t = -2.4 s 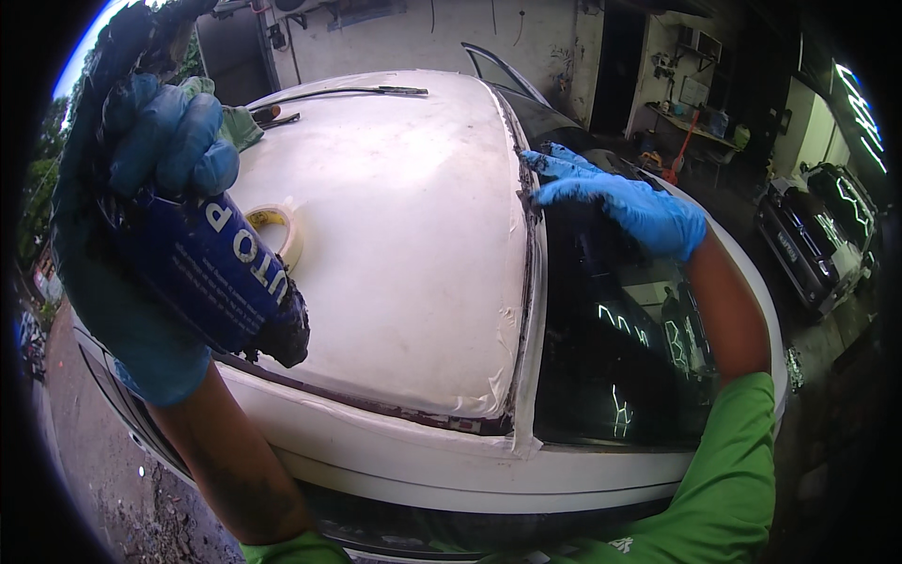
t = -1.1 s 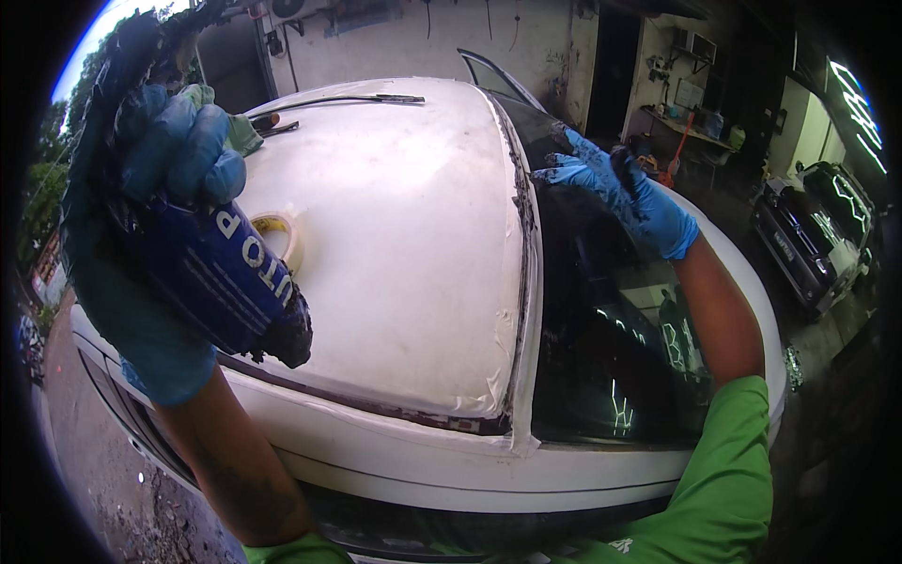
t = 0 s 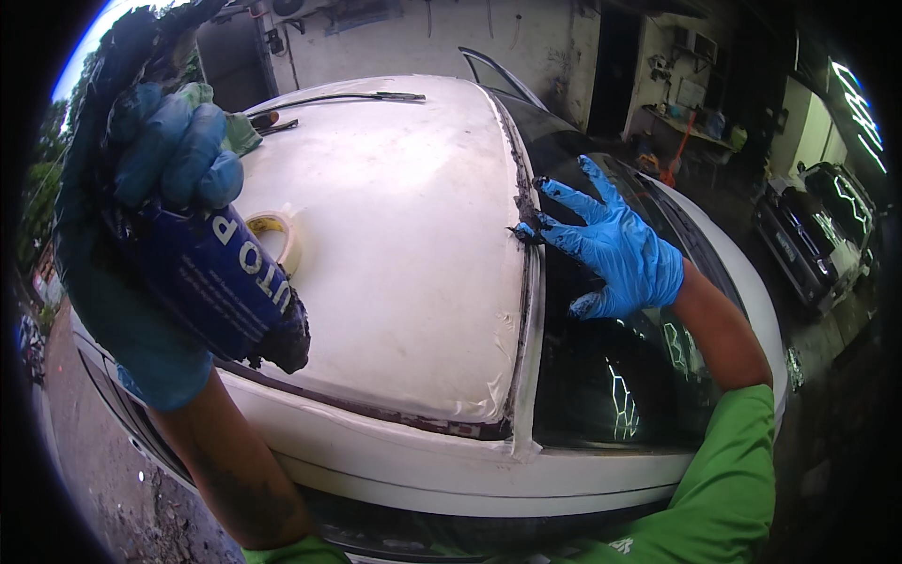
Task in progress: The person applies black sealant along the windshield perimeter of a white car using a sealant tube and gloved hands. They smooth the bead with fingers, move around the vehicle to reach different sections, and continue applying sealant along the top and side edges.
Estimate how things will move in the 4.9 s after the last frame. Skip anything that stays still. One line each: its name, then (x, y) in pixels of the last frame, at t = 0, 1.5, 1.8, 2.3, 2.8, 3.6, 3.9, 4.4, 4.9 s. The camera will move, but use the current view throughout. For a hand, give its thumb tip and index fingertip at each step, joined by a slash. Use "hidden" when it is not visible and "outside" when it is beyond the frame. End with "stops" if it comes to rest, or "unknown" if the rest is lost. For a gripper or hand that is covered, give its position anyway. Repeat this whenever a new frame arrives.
blue sealant tube smeared with black sealant: (186, 240) (178, 252) (182, 251) (190, 253) (189, 256) (258, 210) (336, 207) (195, 291) outside
left hand: (98, 144)/(130, 126) (87, 143)/(126, 130) (89, 140)/(135, 119) (91, 153)/(141, 119) (78, 156)/(146, 113) (150, 88)/(278, 120) (221, 103)/(374, 152) (155, 376)/(232, 164) outside
right hand: (562, 310)/(530, 214) (531, 149)/(523, 124) (527, 153)/(519, 131) (523, 182)/(520, 142) (526, 233)/(519, 167) (663, 175)/(665, 84) (609, 235)/(607, 89) unknown

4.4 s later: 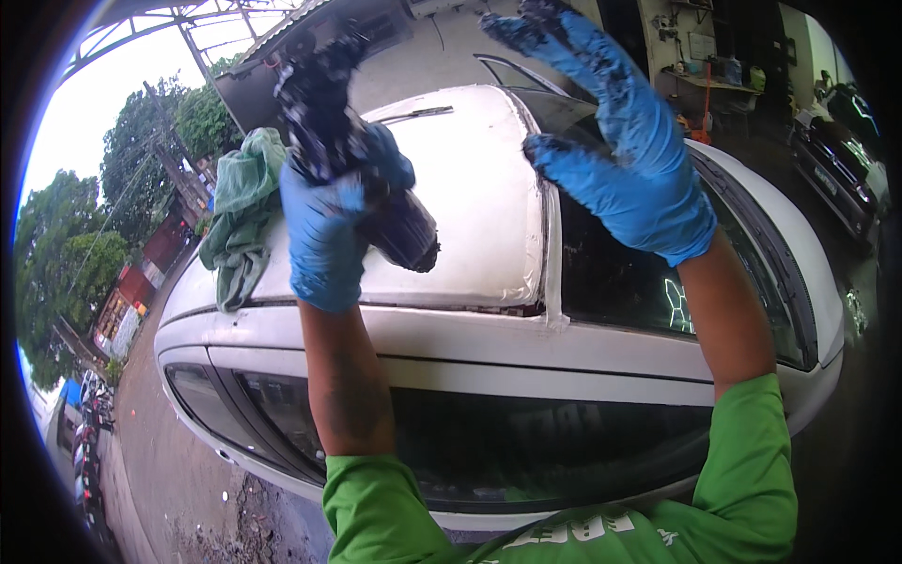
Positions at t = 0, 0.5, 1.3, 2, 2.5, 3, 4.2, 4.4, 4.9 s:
blue sealant tube smeared with black sealant: (366, 176) (366, 532) outside outside (466, 561) (436, 553) (374, 409) stops
left hand: (369, 174)/(368, 144) (363, 549)/(365, 496) outside outside (466, 563)/(456, 552) (416, 548)/(412, 536) (324, 369)/(337, 356) (324, 384)/(342, 366) (327, 377)/(337, 359)
right hand: (542, 153)/outside (674, 283)/(730, 150) (545, 542)/(517, 504) outside outside/(472, 541) (553, 553)/(491, 504) (558, 158)/(538, 137) (561, 160)/(543, 132) (560, 168)/(543, 142)

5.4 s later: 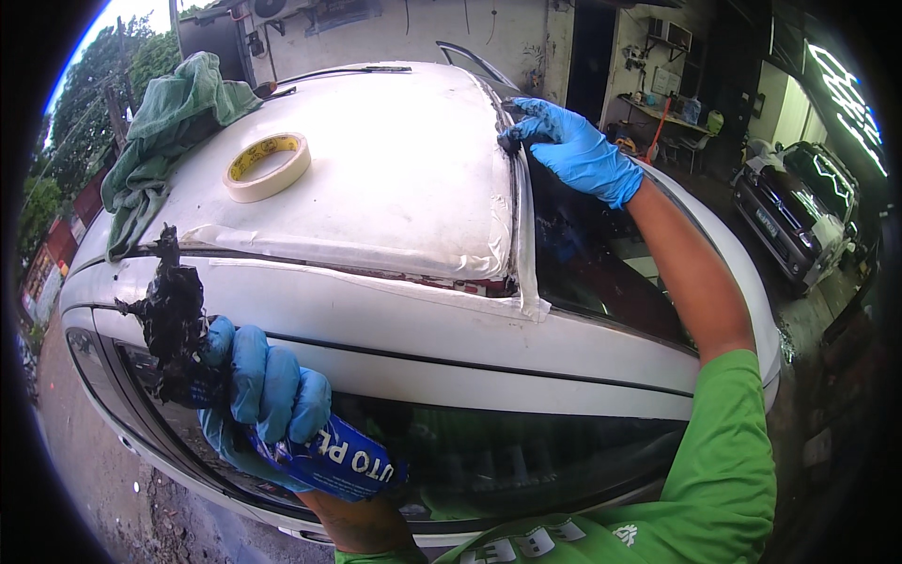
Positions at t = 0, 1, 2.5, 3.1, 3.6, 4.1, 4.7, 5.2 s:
left hand: (201, 372)/(213, 347) (203, 413)/(211, 341) unknown
right hand: (534, 146)/(508, 107) (548, 149)/(512, 113) (573, 203)/(531, 122) (576, 215)/(528, 138) (590, 255)/(527, 172) (604, 232)/(544, 160) (595, 275)/(523, 225) (593, 192)/(562, 130)

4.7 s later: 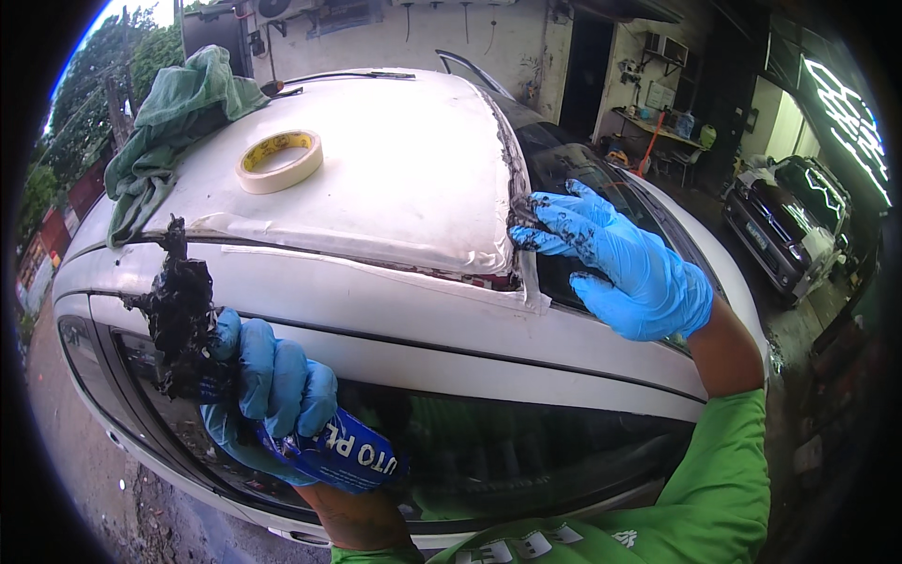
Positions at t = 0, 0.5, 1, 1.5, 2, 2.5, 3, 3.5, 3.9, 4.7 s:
left hand: (209, 385)/(220, 339) (205, 373)/(221, 342) (208, 386)/(222, 348) (205, 379)/(220, 353) (201, 382)/(219, 352) (206, 373)/(221, 345) (208, 383)/(218, 347) (207, 368)/(225, 361) (209, 375)/(222, 356) (205, 398)/(220, 365)
right hand: (591, 275)/(527, 226) (590, 200)/(562, 141) (571, 223)/(534, 156) (580, 264)/(533, 176) (592, 311)/(536, 212) (623, 330)/(565, 184) (553, 132)/(524, 121) (514, 126)/(504, 121) (509, 123)/(495, 108) (524, 146)/(494, 112)

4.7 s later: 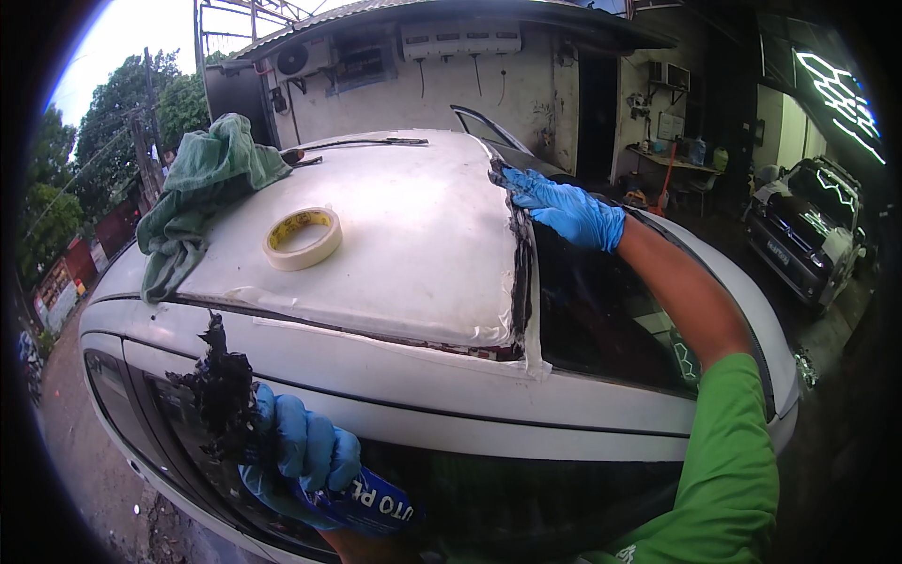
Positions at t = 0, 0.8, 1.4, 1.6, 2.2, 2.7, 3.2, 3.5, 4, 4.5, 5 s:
left hand: (240, 448)/(254, 422) (242, 421)/(257, 417) (239, 425)/(254, 421) (239, 419)/(254, 418) (246, 444)/(254, 414) (241, 428)/(251, 413) (239, 421)/(252, 423) (245, 448)/(256, 425) (252, 473)/(253, 426) (246, 451)/(262, 438) (254, 452)/(266, 435)
right hand: (531, 210)/(499, 180) (567, 266)/(510, 216) (580, 315)/(507, 239) (585, 335)/(506, 252) (600, 381)/(499, 304) (640, 318)/(555, 195) (570, 178)/(547, 139) (538, 154)/(526, 130) (506, 147)/(500, 131) (506, 159)/(498, 138) (519, 169)/(503, 148)

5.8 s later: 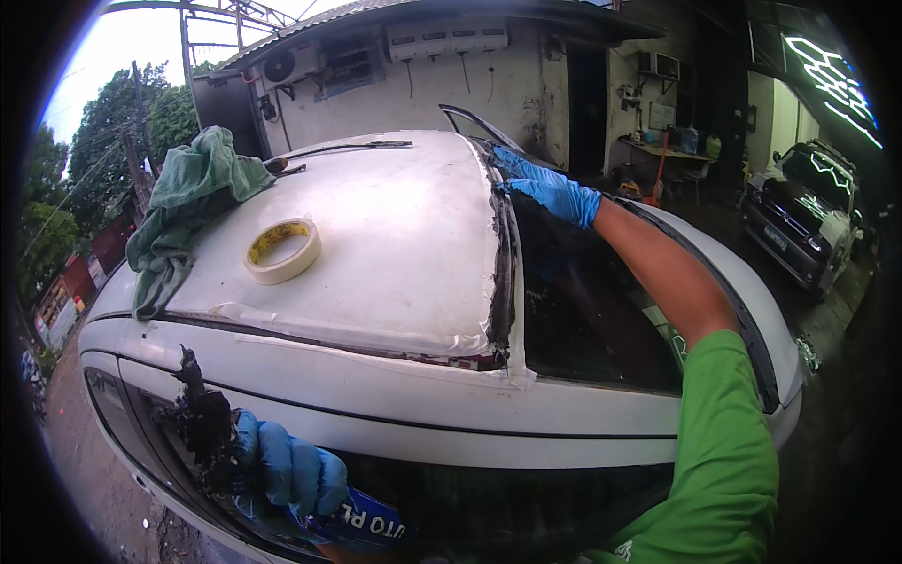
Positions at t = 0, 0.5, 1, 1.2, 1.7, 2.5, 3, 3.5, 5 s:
left hand: (245, 483)/(242, 449) (221, 449)/(243, 454) (233, 482)/(239, 449) (232, 479)/(240, 445) (230, 457)/(241, 453) (225, 474)/(236, 448) (222, 462)/(234, 448) (223, 469)/(230, 451) (216, 430)/(241, 448)
right hand: (506, 183)/(491, 147) (509, 195)/(488, 162) (515, 214)/(488, 174) (522, 227)/(488, 181) (533, 270)/(493, 205) (565, 385)/(488, 290) (597, 193)/(552, 175) (657, 177)/(627, 146) (777, 164)/(744, 112)

